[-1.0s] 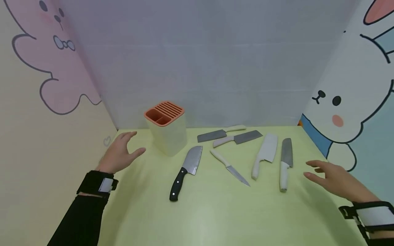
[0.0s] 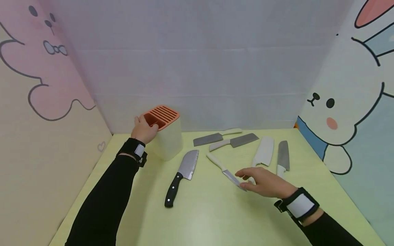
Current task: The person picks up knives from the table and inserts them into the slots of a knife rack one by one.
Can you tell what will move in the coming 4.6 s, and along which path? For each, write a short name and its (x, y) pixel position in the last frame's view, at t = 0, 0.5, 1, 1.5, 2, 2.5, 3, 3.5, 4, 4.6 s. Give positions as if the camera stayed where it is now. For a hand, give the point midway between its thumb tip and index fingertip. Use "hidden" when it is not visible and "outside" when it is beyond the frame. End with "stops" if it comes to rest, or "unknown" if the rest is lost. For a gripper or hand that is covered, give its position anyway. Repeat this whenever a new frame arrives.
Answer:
white knife rack with orange slotted top: (164, 133) (163, 139) stops
black-handled steel knife: (182, 175) (182, 175) (182, 175) (182, 175) (182, 175) (183, 174) (183, 175) (184, 179) (186, 177) (199, 151)
left hand: (148, 119) (145, 122) (156, 119) (160, 131) (161, 135) stops
right hand: (236, 181) (222, 186) (211, 189) (194, 192) (180, 192) (169, 192) (172, 194) (170, 197) (175, 193) (194, 156)

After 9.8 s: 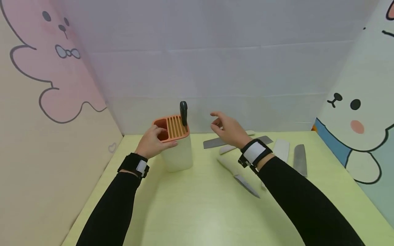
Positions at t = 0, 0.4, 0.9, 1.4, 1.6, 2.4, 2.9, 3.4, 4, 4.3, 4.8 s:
all-white broad knife: (281, 153) (281, 153) (281, 153) (281, 153) (262, 160) (260, 161) (259, 160) (252, 153) (248, 150) (255, 151) (235, 163)
right hand: (210, 120) (241, 131) (261, 149) (265, 171) (266, 177) (261, 179) (261, 178) (261, 162) (263, 159) (263, 162) (253, 171)

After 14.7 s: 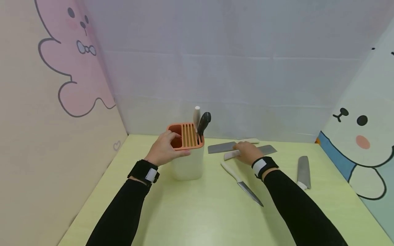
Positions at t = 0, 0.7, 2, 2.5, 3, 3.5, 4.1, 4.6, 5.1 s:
gray cleaver with pale handle: (251, 152) (252, 152) (258, 158) (262, 163) (267, 166) (267, 166) (267, 167) (267, 169) (270, 170)
right hand: (234, 154) (228, 156) (239, 171) (248, 179) (255, 180) stops

